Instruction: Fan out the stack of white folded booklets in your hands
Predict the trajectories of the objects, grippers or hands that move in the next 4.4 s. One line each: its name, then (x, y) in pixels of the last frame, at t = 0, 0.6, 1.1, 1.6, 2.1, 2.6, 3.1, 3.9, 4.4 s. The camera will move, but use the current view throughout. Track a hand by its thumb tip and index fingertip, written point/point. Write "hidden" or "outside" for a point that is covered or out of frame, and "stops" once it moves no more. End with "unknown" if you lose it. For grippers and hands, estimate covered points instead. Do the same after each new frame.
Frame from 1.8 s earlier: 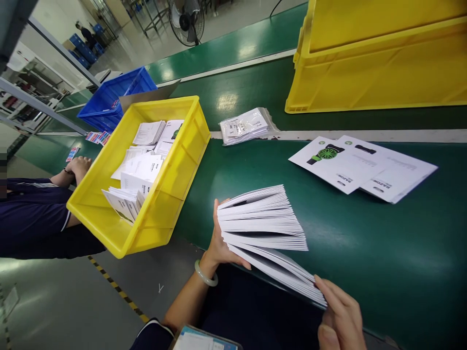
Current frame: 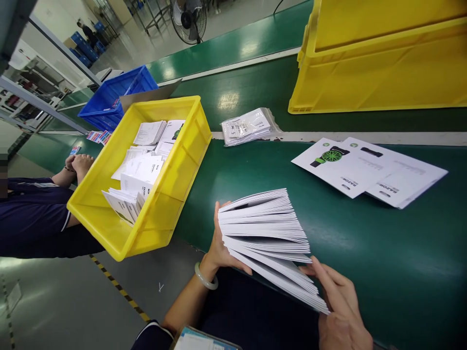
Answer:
right hand: (339, 313)/(317, 261) (330, 303)/(312, 252) (333, 293)/(316, 249) (333, 288)/(313, 250) (334, 280)/(312, 240) (318, 291)/(298, 235) (324, 287)/(308, 242) (309, 281)/(297, 238) (326, 280)/(306, 239)

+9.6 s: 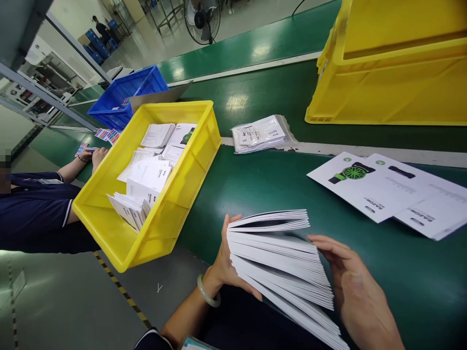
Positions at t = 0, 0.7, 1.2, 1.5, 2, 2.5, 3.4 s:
right hand: (333, 266)/(308, 237) (333, 267)/(312, 233) (337, 266)/(310, 244) (328, 255)/(312, 221) (337, 260)/(310, 237) (326, 248)/(307, 219) (323, 243)/(310, 213)

